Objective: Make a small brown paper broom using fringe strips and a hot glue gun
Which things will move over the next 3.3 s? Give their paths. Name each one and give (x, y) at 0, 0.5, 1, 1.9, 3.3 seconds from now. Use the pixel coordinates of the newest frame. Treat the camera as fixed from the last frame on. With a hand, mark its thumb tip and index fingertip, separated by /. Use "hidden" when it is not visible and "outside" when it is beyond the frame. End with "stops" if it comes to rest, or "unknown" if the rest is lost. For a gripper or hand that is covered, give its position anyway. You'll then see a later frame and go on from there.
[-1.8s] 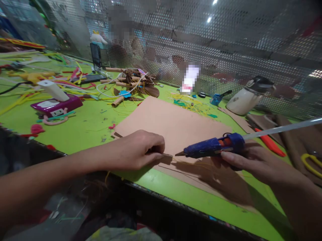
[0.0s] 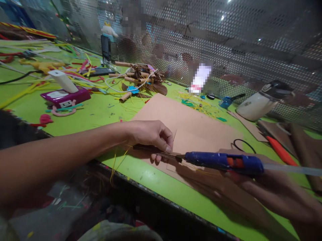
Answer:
right hand: (233, 181)/(225, 168) (232, 182)/(218, 159) (234, 182)/(220, 160) (236, 177)/(226, 176) (232, 178)/(226, 184)

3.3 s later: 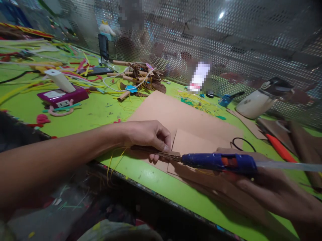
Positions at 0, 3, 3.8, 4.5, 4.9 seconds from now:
blue hot glue gun: (222, 163) (252, 154) (229, 157) (224, 154) (226, 155)
brown paper fringe bundle: (157, 153) (162, 155) (167, 156) stops
right hand: (230, 177)/(224, 182) (252, 170)/(246, 167) (231, 171)/(223, 170) (228, 167)/(222, 169) (227, 168)/(219, 168)

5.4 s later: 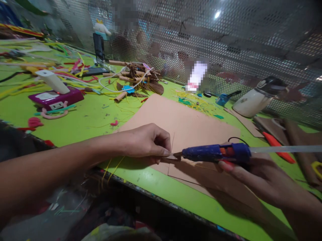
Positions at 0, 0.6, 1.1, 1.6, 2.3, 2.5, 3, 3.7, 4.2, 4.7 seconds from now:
blue hot glue gun: (219, 153) (240, 138) (241, 145) (237, 147) (238, 144) (240, 145) (236, 144) (239, 146) (234, 143) (240, 145)
brown paper fringe bundle: (167, 158) (172, 153) (183, 151) stops
left hand: (173, 158)/(169, 158) (174, 153)/(169, 152) (174, 165)/(174, 161) (176, 164)/(176, 161) (176, 165)/(174, 163) (175, 164)/(174, 163) (176, 164)/(173, 164) (177, 164)/(173, 164) (177, 162)/(172, 164) (175, 160)/(178, 162)
right hand: (223, 165)/(218, 170) (236, 151)/(232, 157) (242, 156)/(238, 171) (240, 161)/(239, 174) (237, 157)/(243, 174) (239, 159)/(245, 174) (236, 156)/(242, 173) (238, 159)/(245, 173) (234, 157)/(241, 171) (239, 157)/(244, 173)

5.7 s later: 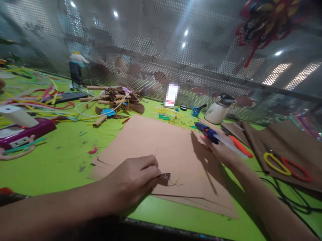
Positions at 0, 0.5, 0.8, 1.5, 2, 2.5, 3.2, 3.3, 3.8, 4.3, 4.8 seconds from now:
blue hot glue gun: (209, 134) (191, 130) (190, 133) (192, 139) stops
brown paper fringe bundle: (164, 177) (160, 176) (161, 177) (157, 177) (155, 181) (156, 180) stops
left hand: (157, 179)/(161, 181) (155, 178)/(157, 179) (155, 180)/(154, 179) (155, 177)/(156, 176) (152, 182)/(152, 180) (153, 181)/(150, 181) (153, 177)/(150, 177) (152, 176)/(150, 178) (152, 178)/(149, 180) (152, 178)/(150, 180) (158, 180)/(152, 178)
right hand: (202, 137)/(204, 137) (193, 136)/(190, 132) (196, 138)/(189, 132) (181, 186)/(177, 183) (188, 192)/(191, 193) (174, 193)/(174, 198) (170, 197)/(169, 196) (167, 194)/(169, 197) (167, 190)/(167, 196) (168, 188)/(168, 195) (165, 188)/(168, 196)

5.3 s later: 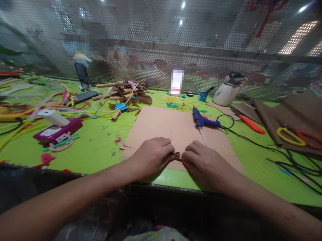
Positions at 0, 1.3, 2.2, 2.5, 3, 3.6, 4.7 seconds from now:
brown paper fringe bundle: (176, 155) (175, 155) (174, 154) (173, 152) (174, 149) hidden (144, 142)
brown paper sheet for the broom handle: (189, 142) (187, 140) (186, 141) (184, 143) (183, 146) (184, 153) (193, 153)
left hand: (177, 156)/(170, 156) (174, 157)/(171, 160) (176, 153)/(171, 155) (175, 151)/(172, 154) (174, 149)/(173, 150) (173, 152)/(170, 156) (173, 151)/(172, 155)
right hand: (185, 159)/(187, 165) (181, 159)/(182, 161) (179, 155)/(180, 159) (179, 152)/(184, 154) (182, 150)/(184, 155) (184, 151)/(187, 153) (214, 155)/(222, 163)

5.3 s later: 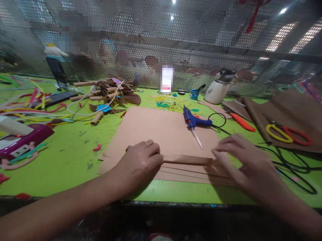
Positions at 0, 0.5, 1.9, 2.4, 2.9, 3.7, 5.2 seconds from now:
brown paper sheet for the broom handle: (186, 160) (176, 161) (175, 155) (176, 155) (180, 155) (182, 153) (182, 156)
left hand: (161, 159)/(158, 165) (163, 159)/(159, 164) (163, 153)/(161, 157) (167, 153)/(164, 157) (166, 153)/(165, 156) (164, 150)/(163, 157) (164, 156)/(162, 159)
right hand: (215, 153)/(212, 157) (185, 164)/(182, 166) (183, 158)/(180, 159) (185, 157)/(182, 161) (191, 161)/(185, 155) (196, 156)/(191, 160) (202, 134)/(199, 135)

